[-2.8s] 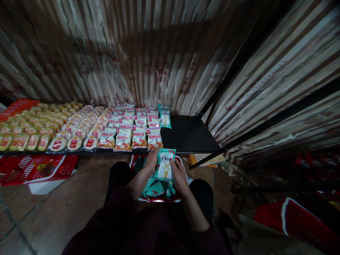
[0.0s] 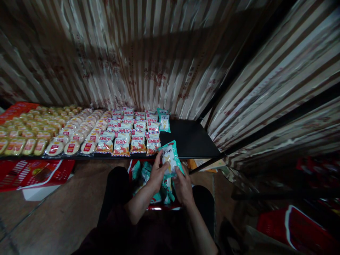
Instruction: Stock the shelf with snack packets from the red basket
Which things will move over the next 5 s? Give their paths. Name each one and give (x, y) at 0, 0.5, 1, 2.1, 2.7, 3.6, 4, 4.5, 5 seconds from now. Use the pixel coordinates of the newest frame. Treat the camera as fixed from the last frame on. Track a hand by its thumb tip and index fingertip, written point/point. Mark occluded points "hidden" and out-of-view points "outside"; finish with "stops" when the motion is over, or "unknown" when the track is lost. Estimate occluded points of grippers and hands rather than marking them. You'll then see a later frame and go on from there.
teal and white snack packet: (171, 159) (172, 156) (177, 146) (169, 127) stops
left hand: (169, 163)/(163, 150) (169, 164)/(168, 150) (173, 156)/(172, 143) (173, 144)/(172, 133) (171, 141)/(169, 130) unknown
right hand: (175, 168)/(173, 162) (175, 163)/(180, 155) (181, 146)/(183, 144) (172, 128)/(175, 126) (169, 128)/(174, 123) (167, 130)/(170, 122) (169, 138)/(172, 130) (155, 144)/(157, 136) (153, 144)/(156, 134)

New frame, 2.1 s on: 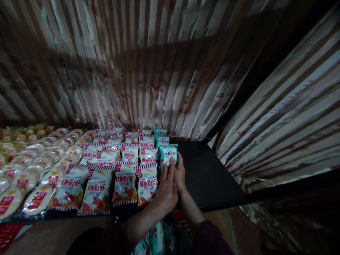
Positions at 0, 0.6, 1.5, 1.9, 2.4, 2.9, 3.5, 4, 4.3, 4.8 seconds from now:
right hand: (173, 158)/(177, 152) (169, 158)/(176, 149) (166, 159)/(170, 148) (169, 177)/(173, 164) (148, 188)/(152, 172) (144, 191)/(150, 174) (124, 180)/(122, 168) (113, 166)/(112, 154) (101, 155)/(103, 146) (97, 157)/(100, 148)

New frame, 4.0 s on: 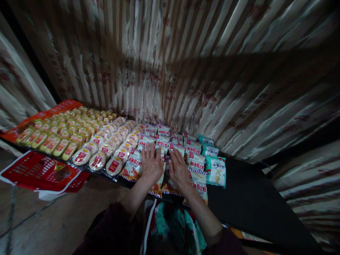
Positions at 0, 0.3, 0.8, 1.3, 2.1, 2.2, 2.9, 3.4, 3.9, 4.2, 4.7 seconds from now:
left hand: (161, 159)/(160, 147) (150, 153)/(148, 145) (150, 152)/(148, 146) (151, 153)/(148, 146) (161, 156)/(158, 146) (165, 158)/(162, 146) (165, 159)/(162, 147) (167, 159)/(164, 148) (165, 159)/(164, 148) stops
right hand: (170, 161)/(168, 150) (158, 148)/(157, 141) (155, 149)/(155, 142) (155, 151)/(155, 144) (166, 139)/(166, 134) (167, 138)/(167, 134) (165, 138)/(166, 135) (164, 136)/(165, 135) stops

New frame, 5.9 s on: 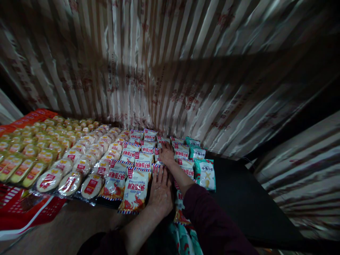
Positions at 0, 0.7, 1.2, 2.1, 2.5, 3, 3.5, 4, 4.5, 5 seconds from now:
left hand: (174, 192)/(172, 174) (172, 191)/(171, 174) (169, 183)/(168, 171) (196, 210)/(195, 188) (193, 198)/(191, 179) (191, 194)/(189, 177) (192, 191)/(188, 175) (193, 189)/(189, 174) (192, 189)/(188, 175) (196, 192)/(191, 177)
right hand: (160, 149)/(162, 143) (160, 148)/(161, 143) (162, 148)/(162, 142) (197, 190)/(190, 179) (196, 175)/(192, 166) (194, 169)/(190, 161) (188, 159)/(187, 154) (186, 152)/(185, 146) (182, 149)/(180, 145) (214, 164)/(214, 157)

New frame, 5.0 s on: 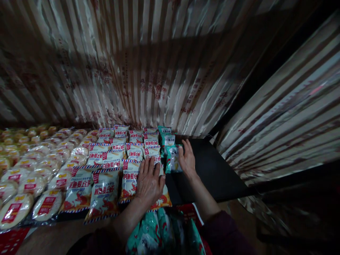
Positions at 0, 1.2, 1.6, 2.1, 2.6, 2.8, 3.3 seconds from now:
left hand: (164, 176)/(160, 163) (180, 181)/(179, 168) (180, 181)/(178, 169) (178, 180)/(177, 169) (184, 189)/(182, 177) (192, 225)/(194, 213) outside/(160, 252)
right hand: (179, 147)/(180, 140) (184, 142)/(177, 140) (181, 140)/(175, 139) (184, 152)/(177, 148) (187, 159)/(184, 154) (199, 181)/(195, 171) (171, 244)/(168, 228)

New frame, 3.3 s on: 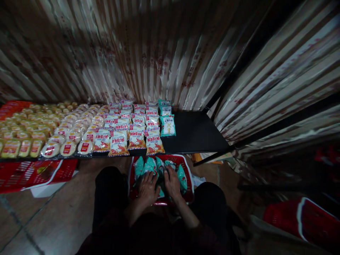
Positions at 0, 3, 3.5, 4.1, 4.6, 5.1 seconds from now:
teal and white snack packet: hidden (168, 180) (175, 174) (176, 169) stops
left hand: (158, 188)/(158, 177) (160, 165)/(157, 162) (169, 168)/(165, 160) (181, 175)/(175, 163) (176, 172)/(173, 165) unknown
right hand: (165, 172)/(164, 167) (169, 186)/(169, 174) (177, 182)/(179, 172) (177, 185)/(183, 168) (181, 184)/(182, 172) (183, 182)/(183, 171)

